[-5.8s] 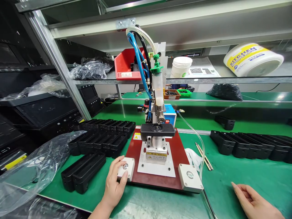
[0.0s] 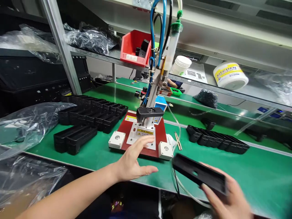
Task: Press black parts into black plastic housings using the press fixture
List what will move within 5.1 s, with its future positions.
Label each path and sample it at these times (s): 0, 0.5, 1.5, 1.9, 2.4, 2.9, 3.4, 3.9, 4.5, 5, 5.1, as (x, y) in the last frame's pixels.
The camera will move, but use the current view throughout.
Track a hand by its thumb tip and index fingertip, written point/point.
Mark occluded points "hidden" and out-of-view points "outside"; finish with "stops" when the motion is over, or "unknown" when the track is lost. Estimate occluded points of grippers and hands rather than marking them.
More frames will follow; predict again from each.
black hollow plastic housing: (200, 175) (156, 157) (150, 160) (153, 165) (153, 112) (151, 108) stops
left hand: (155, 169)/(156, 142) (150, 162)/(144, 142) (153, 190)/(155, 158) (149, 185)/(149, 164) (155, 121)/(149, 107) (147, 103)/(148, 103) (145, 106)/(148, 104) (145, 105)/(147, 105) (143, 100)/(149, 103) stops
right hand: (192, 178)/(201, 164) (166, 164)/(164, 156) (150, 183)/(153, 162) (157, 172)/(161, 155) (159, 116)/(159, 108) (161, 106)/(155, 104) (162, 105)/(156, 107) (162, 106)/(157, 109) (162, 109)/(157, 109) (160, 109)/(155, 104) (161, 109)/(156, 104)

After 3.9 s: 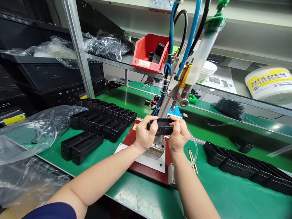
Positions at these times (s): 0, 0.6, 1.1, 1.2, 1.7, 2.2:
left hand: (155, 121)/(158, 120) (154, 114)/(160, 117) (153, 116)/(161, 116) (153, 116)/(161, 116) (153, 115)/(162, 117) (152, 107)/(157, 115)
right hand: (177, 123)/(170, 126) (177, 128)/(170, 127) (175, 127)/(168, 119) (175, 127)/(169, 119) (175, 127)/(169, 120) (181, 120)/(173, 120)

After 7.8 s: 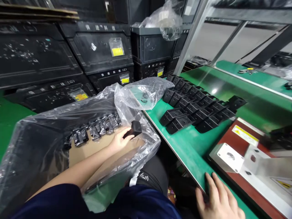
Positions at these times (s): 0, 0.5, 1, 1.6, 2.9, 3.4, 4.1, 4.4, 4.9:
black L-shaped plastic cover: (133, 130) (178, 169) (197, 185) (208, 198) (202, 177) (209, 194) (212, 198) (212, 200) (236, 216)
left hand: (132, 135)/(132, 131) (178, 162)/(181, 159) (204, 183)/(204, 183) (213, 216)/(212, 201) (203, 185)/(211, 192) (210, 199)/(213, 203) (208, 201)/(220, 208) (214, 210)/(231, 218) outside
right hand: (202, 184)/(214, 173) (209, 200)/(211, 188) (213, 205)/(212, 190) (214, 205)/(211, 190) (212, 203)/(211, 189) (212, 203)/(211, 189) (215, 209)/(213, 193) outside/(223, 203) outside/(238, 211)

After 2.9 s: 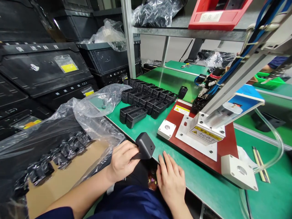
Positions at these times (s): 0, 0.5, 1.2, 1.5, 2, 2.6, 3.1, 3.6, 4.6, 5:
black L-shaped plastic cover: (143, 148) (148, 158) (152, 160) (157, 162) (168, 164) (181, 171) (183, 172) (180, 175) (195, 154) (238, 107)
left hand: (138, 153)/(141, 154) (139, 159)/(143, 161) (144, 162)/(150, 163) (150, 167)/(159, 166) (168, 170)/(172, 168) (184, 184)/(190, 161) (187, 191)/(198, 189) (184, 194)/(197, 203) (197, 137)/(190, 135) (228, 87)/(226, 93)
right hand: (161, 166)/(159, 156) (161, 165)/(159, 156) (161, 168)/(160, 158) (159, 176)/(163, 161) (171, 184)/(173, 161) (194, 189)/(186, 165) (193, 186)/(188, 159) (192, 186)/(186, 158) (204, 174)/(226, 157) (262, 114)/(268, 107)

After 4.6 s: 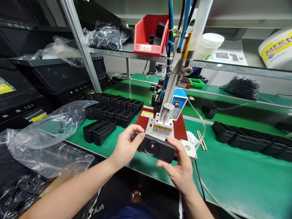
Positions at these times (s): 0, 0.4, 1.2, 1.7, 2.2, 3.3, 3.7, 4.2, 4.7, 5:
black L-shaped plastic cover: (154, 147) (173, 104) (171, 107) (173, 107) (173, 107) (170, 108) (172, 109) (175, 112) (168, 109) (168, 109)
left hand: (145, 132)/(143, 132) (161, 93)/(163, 97) (160, 99)/(162, 97) (95, 141)/(97, 139) (68, 129)/(64, 128) (158, 108)/(159, 97) (173, 106)/(175, 103) (174, 116)/(178, 104) (139, 135)/(144, 128) (135, 141)/(140, 134)
right hand: (158, 159)/(168, 141) (176, 107)/(182, 102) (178, 114)/(183, 105) (147, 159)/(146, 159) (147, 158)/(148, 157) (149, 156)/(147, 160) (149, 157)/(147, 161) (149, 157)/(147, 160) (153, 156)/(150, 158) (171, 160)/(171, 153)

